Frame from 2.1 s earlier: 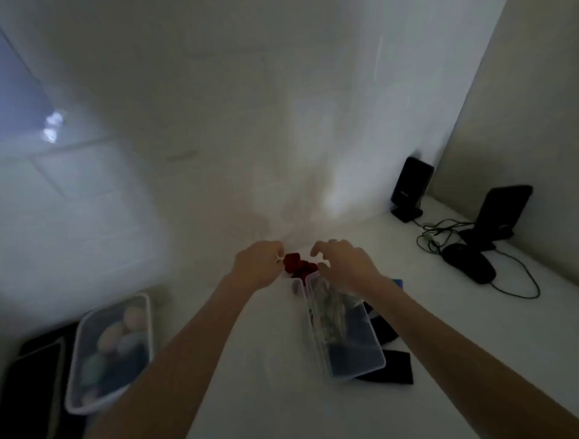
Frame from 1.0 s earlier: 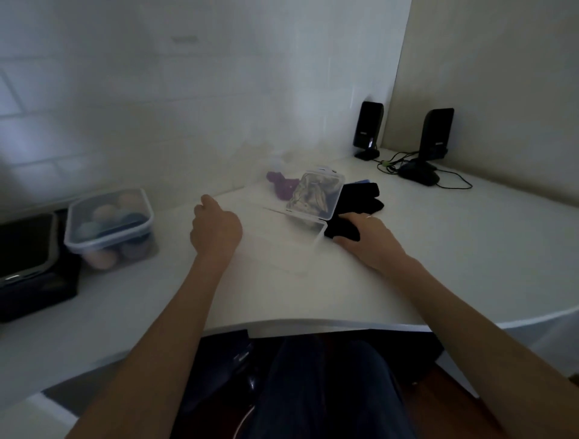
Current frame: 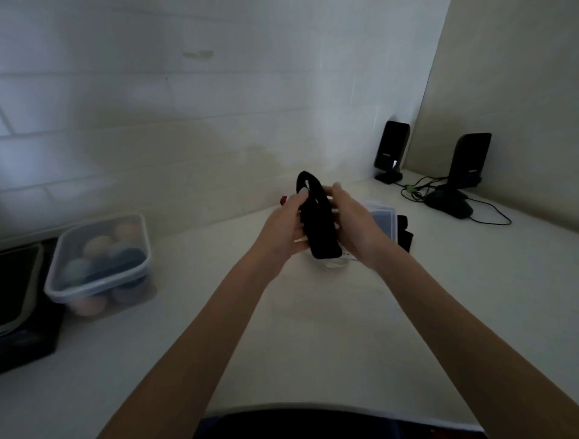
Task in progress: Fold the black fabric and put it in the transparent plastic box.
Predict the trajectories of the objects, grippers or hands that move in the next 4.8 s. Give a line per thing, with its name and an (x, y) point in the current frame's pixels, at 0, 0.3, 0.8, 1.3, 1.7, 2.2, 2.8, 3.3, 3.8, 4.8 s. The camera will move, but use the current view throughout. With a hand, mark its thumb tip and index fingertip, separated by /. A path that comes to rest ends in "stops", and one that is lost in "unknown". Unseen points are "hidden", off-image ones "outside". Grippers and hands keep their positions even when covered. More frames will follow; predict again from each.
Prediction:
transparent hinged plastic box: (330, 270) (330, 270) (330, 270) (330, 270) (330, 270) (330, 270) (342, 258) (332, 257) (328, 255) (335, 258)
black fabric band: (318, 217) (316, 223) (323, 209) (315, 227) (313, 228) (321, 220) (305, 279) (290, 288) (292, 291) (295, 294)
black fabric band: (404, 240) (404, 240) (404, 240) (404, 240) (404, 240) (404, 240) (404, 240) (404, 240) (404, 240) (393, 248)
left hand: (311, 196)/(325, 204) (320, 202)/(330, 201) (324, 221)/(333, 214) (309, 207)/(328, 205) (322, 240)/(323, 197) (311, 214)/(306, 202) (292, 209)/(301, 228) (281, 220)/(292, 238) (292, 226)/(291, 244) (321, 227)/(326, 228)
right hand: (325, 186)/(307, 195) (308, 211)/(313, 188) (325, 209)/(323, 182) (323, 218)/(314, 202) (335, 217)/(314, 204) (333, 218)/(321, 205) (310, 273)/(323, 266) (287, 283)/(282, 270) (279, 283)/(287, 278) (372, 264)/(376, 249)

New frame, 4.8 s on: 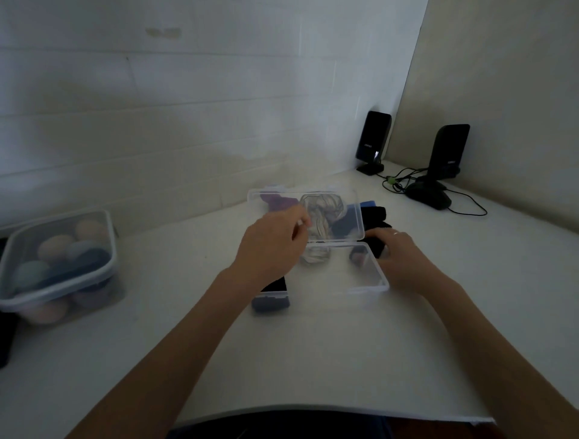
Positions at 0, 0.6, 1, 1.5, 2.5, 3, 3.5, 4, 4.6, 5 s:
black fabric band: (375, 241) (381, 187) (307, 216) (332, 213) (331, 228) (310, 275) (303, 284) (305, 284) (306, 285) (314, 284)
left hand: (301, 222)/(306, 223) (325, 202)/(342, 226) (310, 204)/(326, 202) (327, 228)/(341, 213) (332, 211)/(337, 226) (292, 241)/(288, 243) (284, 273)/(290, 269) (287, 270)/(292, 266) (282, 279)/(299, 265) (290, 228)/(309, 230)
right hand: (353, 258)/(357, 243) (382, 192)/(379, 173) (311, 248)/(297, 226) (338, 203)/(337, 200) (338, 213)/(342, 213) (313, 263)/(317, 259) (305, 288)/(298, 268) (300, 298)/(295, 280) (309, 281)/(300, 260) (386, 212)/(377, 204)

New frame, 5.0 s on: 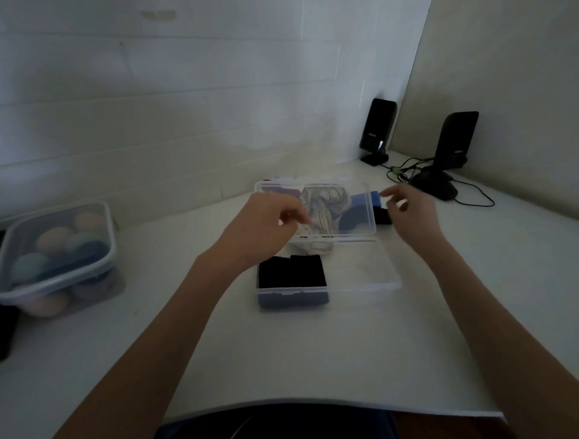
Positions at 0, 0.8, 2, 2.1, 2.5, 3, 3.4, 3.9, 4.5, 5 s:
black fabric band: (375, 215) (420, 188) (342, 219) (342, 218) (342, 212) (349, 222) (339, 238) (339, 237) (347, 257) (338, 280)
left hand: (292, 220)/(311, 221) (336, 219)/(342, 219) (335, 211)/(335, 212) (331, 202)/(340, 206) (344, 230)/(345, 197) (345, 222)/(335, 183) (334, 215)/(333, 213) (341, 248)/(344, 217) (334, 225)/(335, 221) (322, 288)/(333, 270)
right hand: (391, 203)/(381, 195) (403, 172)/(404, 184) (354, 228)/(318, 185) (354, 227)/(314, 190) (355, 228)/(320, 184) (344, 213)/(340, 210) (334, 223)/(338, 211) (354, 203)/(344, 213) (345, 252)/(343, 231) (336, 272)/(339, 263)

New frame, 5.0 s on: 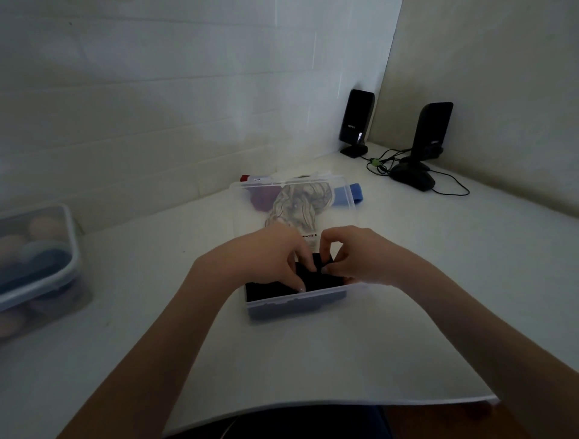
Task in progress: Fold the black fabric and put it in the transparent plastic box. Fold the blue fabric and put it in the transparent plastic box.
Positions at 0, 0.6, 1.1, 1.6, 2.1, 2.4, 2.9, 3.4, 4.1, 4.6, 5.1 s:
blue fabric band: (346, 195) (346, 195) (346, 195) (346, 195) (346, 195) (346, 195) (354, 187) (352, 194) (388, 109) (303, 167) (330, 179)
left hand: (308, 286)/(318, 267) (304, 281)/(314, 269) (303, 282)/(313, 267) (301, 283)/(312, 264) (289, 225)/(302, 219) (243, 172)/(243, 162) (248, 182)/(244, 179) (243, 184)/(243, 178) (319, 190)/(316, 170) (295, 182)/(304, 182) (302, 191)/(316, 193)
right hand: (321, 269)/(324, 259) (317, 278)/(310, 267) (314, 295)/(307, 268) (317, 283)/(315, 273) (343, 219)/(326, 211) (362, 191)/(359, 174) (334, 201)/(332, 197) (350, 209)/(352, 204) (359, 154)/(366, 142) (304, 169)/(302, 156) (304, 183)/(303, 170)

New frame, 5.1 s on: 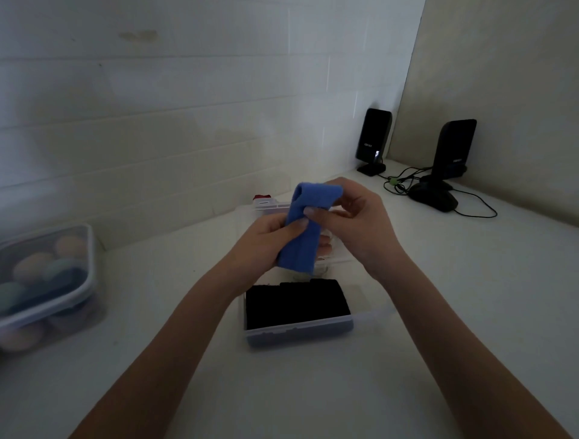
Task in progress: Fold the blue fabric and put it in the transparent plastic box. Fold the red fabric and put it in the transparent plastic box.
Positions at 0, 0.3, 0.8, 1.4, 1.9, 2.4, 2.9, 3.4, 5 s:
blue fabric band: (306, 225) (282, 226) (276, 224) (307, 214) (308, 231) (360, 258) (362, 302) (362, 305) (359, 299)
left hand: (306, 216)/(321, 219) (275, 212)/(290, 210) (264, 199)/(294, 202) (308, 215)/(316, 199) (310, 227)/(325, 220) (316, 236)/(328, 239) (332, 274)/(350, 275) (324, 292)/(351, 301) (266, 206)/(277, 192)
right hand: (308, 209)/(307, 196) (294, 223)/(284, 206) (295, 252)/(279, 222) (307, 207)/(306, 204) (323, 236)/(299, 193) (347, 239)/(356, 229) (344, 283)/(352, 277) (347, 307)/(341, 290) (341, 230)/(333, 237)

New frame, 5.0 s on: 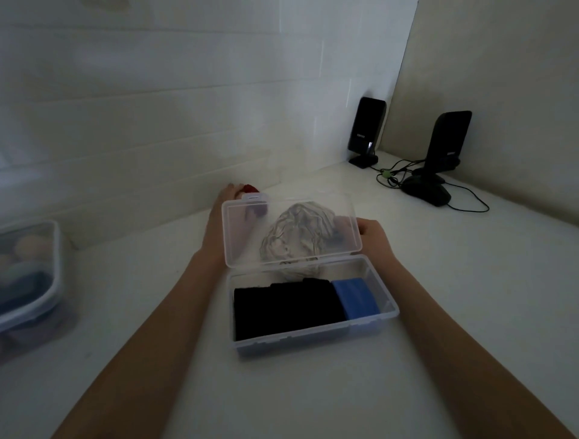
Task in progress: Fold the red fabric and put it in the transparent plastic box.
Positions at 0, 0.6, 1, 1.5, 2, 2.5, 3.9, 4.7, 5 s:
red fabric scrunchie: (251, 199) (246, 152) (340, 186) (358, 186) (351, 196) (334, 223) (263, 311) (254, 308) (270, 309)
left hand: (256, 200)/(268, 186) (249, 131)/(245, 130) (333, 163)/(331, 152) (368, 190)/(359, 129) (340, 197)/(352, 167) (316, 225)/(352, 206) (263, 316)/(261, 273) (234, 283)/(258, 273) (275, 326)/(288, 313)
right hand: (335, 226)/(327, 233) (350, 191)/(336, 187) (328, 213)/(332, 202) (359, 204)/(353, 196) (352, 199)/(357, 185) (335, 229)/(341, 208) (254, 316)/(255, 299) (346, 196)/(332, 178) (340, 228)/(334, 202)

